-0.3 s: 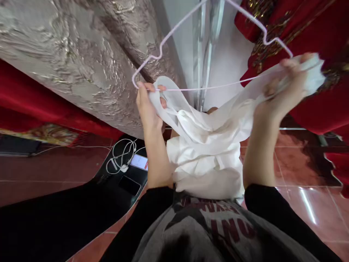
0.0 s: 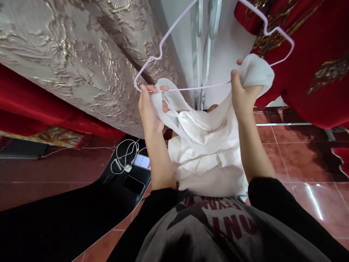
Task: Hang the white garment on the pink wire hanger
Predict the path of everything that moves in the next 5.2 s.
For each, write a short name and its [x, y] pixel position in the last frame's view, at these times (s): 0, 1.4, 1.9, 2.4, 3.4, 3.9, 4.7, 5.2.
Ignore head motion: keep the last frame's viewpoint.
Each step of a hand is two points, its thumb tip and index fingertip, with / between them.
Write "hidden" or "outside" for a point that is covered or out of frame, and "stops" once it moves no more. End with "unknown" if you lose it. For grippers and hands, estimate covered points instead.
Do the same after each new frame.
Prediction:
pink wire hanger: [213, 86] [216, 81] [217, 78] [218, 80] [211, 75] [213, 86] stops
left hand: [145, 83]/[155, 93] [161, 48]/[166, 57] [159, 50]/[159, 55] [158, 50]/[163, 56] [159, 75]/[158, 50] [176, 77]/[170, 54] unknown
right hand: [234, 71]/[237, 64] [246, 71]/[250, 61] [287, 43]/[308, 24] [264, 35]/[274, 45] unknown

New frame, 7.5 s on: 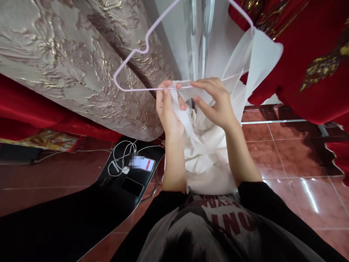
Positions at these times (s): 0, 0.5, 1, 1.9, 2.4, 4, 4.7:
pink wire hanger: [196, 86] [194, 88] [195, 89] [196, 89] [198, 88] [223, 75] [220, 75]
white garment: [207, 141] [208, 140] [207, 139] [209, 139] [209, 141] [209, 135] [209, 134]
left hand: [162, 84]/[171, 82] [163, 86]/[168, 92] [165, 86]/[169, 92] [164, 85]/[167, 92] [168, 86]/[171, 93] [158, 48]/[168, 51] [154, 50]/[167, 45]
right hand: [196, 98]/[189, 87] [239, 84]/[237, 85] [249, 78]/[251, 92] [314, 54]/[311, 48] [225, 66]/[224, 68] unknown

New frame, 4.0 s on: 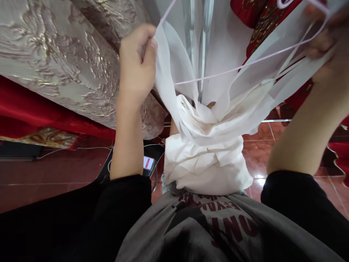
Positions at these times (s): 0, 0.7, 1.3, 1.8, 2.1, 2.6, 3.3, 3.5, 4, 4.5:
pink wire hanger: [224, 73] [220, 73] [214, 78] [211, 78] [211, 80] [214, 80] [196, 83] [197, 84] [201, 85] [198, 87]
left hand: [155, 43]/[165, 46] [150, 45]/[163, 39] [156, 67]/[160, 37] [155, 75]/[161, 63] [139, 55]/[129, 9] [132, 88]/[119, 81] [163, 84]/[164, 79] [164, 85]/[166, 79] [167, 87]/[167, 79] [159, 84]/[163, 78]

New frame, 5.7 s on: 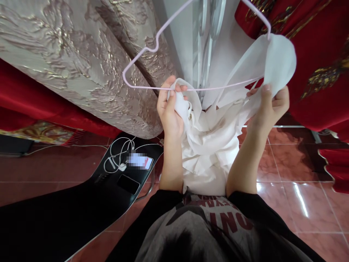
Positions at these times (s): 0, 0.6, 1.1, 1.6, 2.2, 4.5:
pink wire hanger: [206, 90] [210, 88] [213, 89] [213, 88] [213, 89] [217, 88]
left hand: [173, 90]/[174, 80] [173, 87]/[174, 78] [173, 86]/[176, 79] [175, 85]/[178, 80] [133, 85]/[120, 65] [151, 22]/[152, 8]

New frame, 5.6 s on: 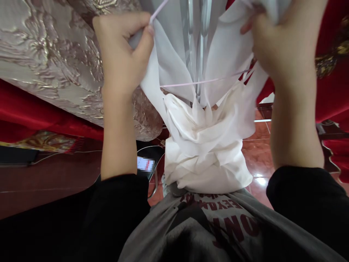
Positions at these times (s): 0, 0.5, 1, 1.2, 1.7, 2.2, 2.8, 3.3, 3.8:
pink wire hanger: [213, 80] [214, 78] [202, 74] [201, 72] [213, 84] [212, 87] [213, 88] [210, 88] [215, 88]
white garment: [206, 134] [206, 133] [204, 135] [203, 135] [204, 138] [203, 140] stops
left hand: [150, 40]/[143, 47] [143, 44]/[142, 31] [152, 69]/[155, 43] [164, 77]/[152, 47] [182, 91]/[164, 86] [173, 99]/[174, 97] [175, 90]/[166, 92] [182, 76]/[164, 74] [119, 80]/[115, 77]

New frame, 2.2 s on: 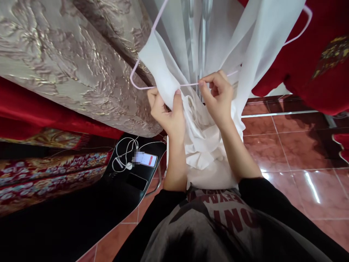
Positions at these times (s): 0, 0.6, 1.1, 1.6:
left hand: [174, 93]/[175, 90] [176, 83]/[166, 85] [182, 65]/[163, 65] [117, 74]/[113, 71]

